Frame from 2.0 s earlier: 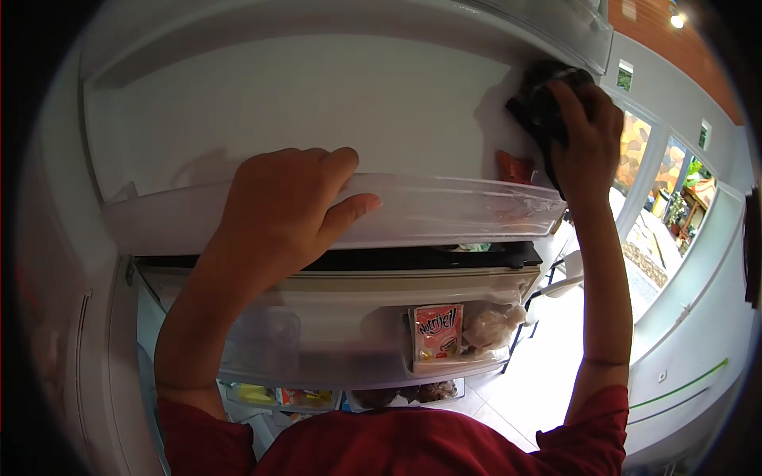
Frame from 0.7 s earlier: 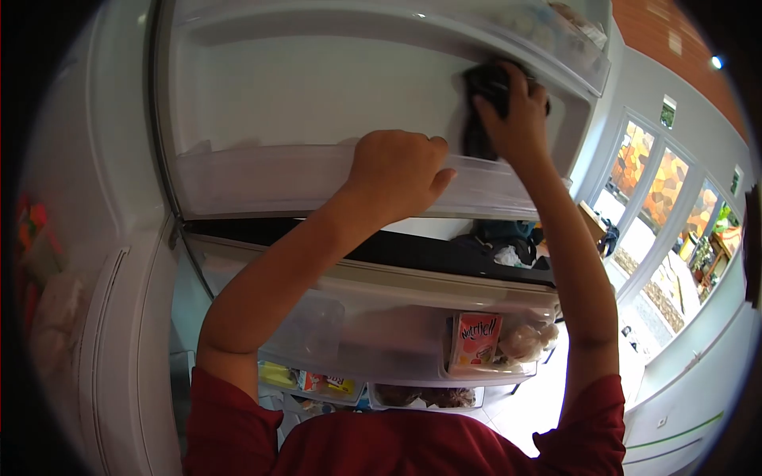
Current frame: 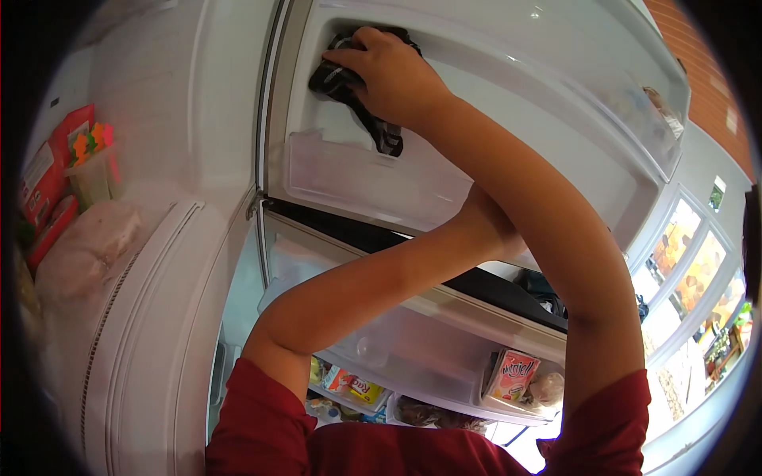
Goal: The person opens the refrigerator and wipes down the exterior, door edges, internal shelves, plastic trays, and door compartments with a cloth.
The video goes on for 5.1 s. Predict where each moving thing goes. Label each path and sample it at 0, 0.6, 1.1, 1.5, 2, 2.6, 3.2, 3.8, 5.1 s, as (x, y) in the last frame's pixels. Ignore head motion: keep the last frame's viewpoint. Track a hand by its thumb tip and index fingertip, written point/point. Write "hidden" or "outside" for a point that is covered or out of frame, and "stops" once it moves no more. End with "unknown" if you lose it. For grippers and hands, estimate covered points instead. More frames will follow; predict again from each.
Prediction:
dark plaid cloth: (357, 81) (470, 125) (569, 170) (472, 114) (433, 7) (601, 105) outside outside (621, 197)
freezer door with clear shelves: (470, 131) (475, 123) (474, 124) (479, 115) (503, 132) (494, 124) (473, 102) (492, 107) (535, 156)
left hand: (542, 222)/(535, 199) (529, 225)/(515, 207) (527, 218)/(513, 204) (527, 215)/(520, 198) (526, 223)/(516, 211) (533, 226)/(519, 208) (534, 222)/(523, 209) (522, 227)/(512, 213) (523, 221)/(509, 209)
right hand: (360, 83)/(332, 59) (497, 159)/(454, 154) (580, 201)/(552, 188) (485, 142)/(451, 128) (437, 32)/outside (585, 130)/(579, 108) (351, 21)/(305, 19) (380, 15)/outside (626, 195)/(641, 184)

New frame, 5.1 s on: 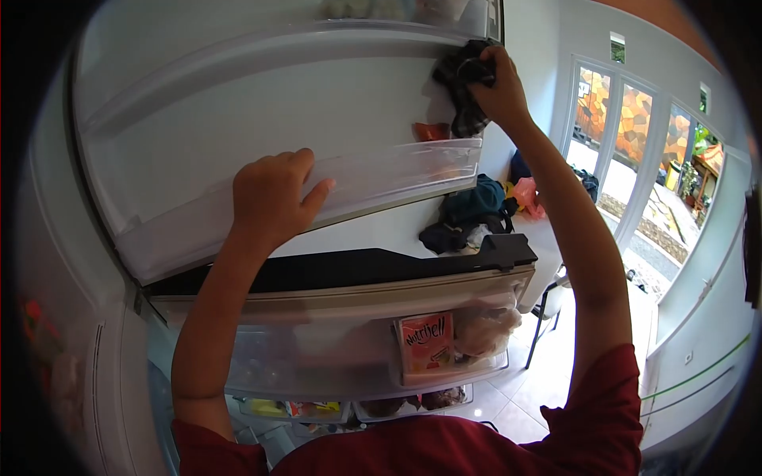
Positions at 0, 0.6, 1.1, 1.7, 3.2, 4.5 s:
dark plaid cloth: (464, 86) (473, 92) (495, 88) (540, 22) (421, 284) (394, 328)
freezer door with clear shelves: (298, 113) (304, 109) (309, 100) (326, 108) (332, 101) (295, 138)
left hand: (326, 186)/(297, 186) (327, 186)/(295, 189) (326, 194)/(291, 200) (319, 210)/(278, 219) (325, 197)/(301, 180) (334, 388)/(319, 373)
right hand: (470, 80)/(483, 58) (480, 89)/(495, 65) (509, 78)/(515, 46) outside (438, 287)/(424, 247) (406, 339)/(399, 300)

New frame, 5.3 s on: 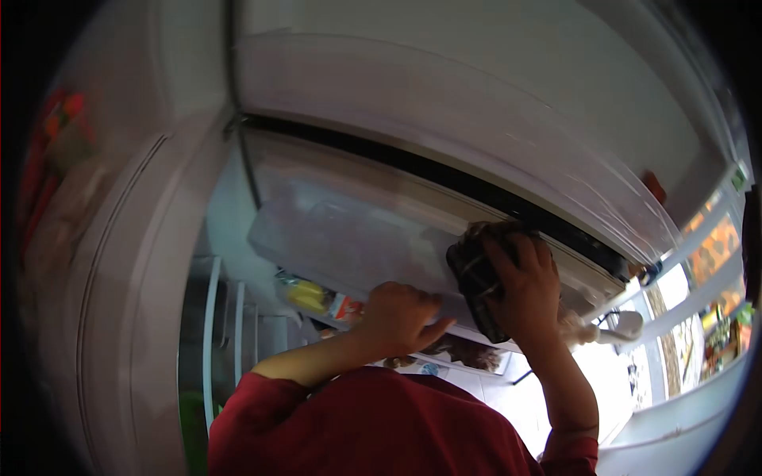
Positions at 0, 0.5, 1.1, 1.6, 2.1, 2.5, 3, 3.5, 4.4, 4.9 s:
dark plaid cloth: (486, 271) (356, 202) (184, 195) (179, 224) (330, 300) (328, 304) (294, 288) (256, 268) (259, 276) (272, 273)
left hand: (447, 319)/(422, 315) (443, 327)/(423, 316) (436, 334)/(434, 309) (439, 339)/(440, 314) (443, 370)/(446, 350) (370, 364)/(340, 347) (304, 306)/(263, 283) (245, 272)/(234, 257) (258, 280)/(248, 263) (302, 286)/(254, 279)
right hand: (489, 288)/(490, 241) (371, 217)/(338, 185) (181, 210)/(174, 151) (200, 250)/(156, 201) (349, 312)/(314, 304) (341, 317)/(312, 299) (412, 331)/(401, 301) (400, 314)/(402, 303) stops

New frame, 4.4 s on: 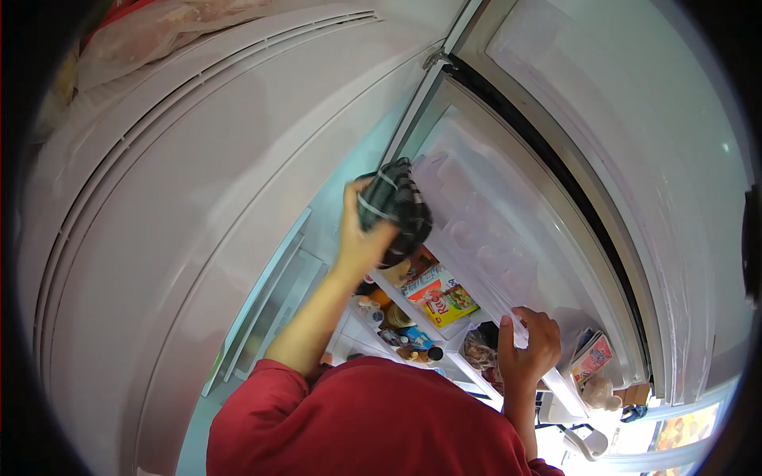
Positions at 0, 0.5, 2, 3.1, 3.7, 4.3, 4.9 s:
dark plaid cloth: (395, 209) (407, 214) (496, 316) (526, 360) (536, 365) (558, 384) (559, 386)
main refrigerator door with bins: (482, 283) (483, 285) (478, 301) (479, 289) stops
left hand: (394, 213)/(388, 190) (427, 244)/(387, 209) (482, 330)/(499, 320) (538, 388)/(551, 341) stops
right hand: (509, 319)/(518, 313) (511, 321)/(520, 316) (522, 395)/(541, 381) (503, 363)/(535, 364) (520, 371)/(541, 368) (557, 390)/(573, 392) (558, 393)/(573, 394)

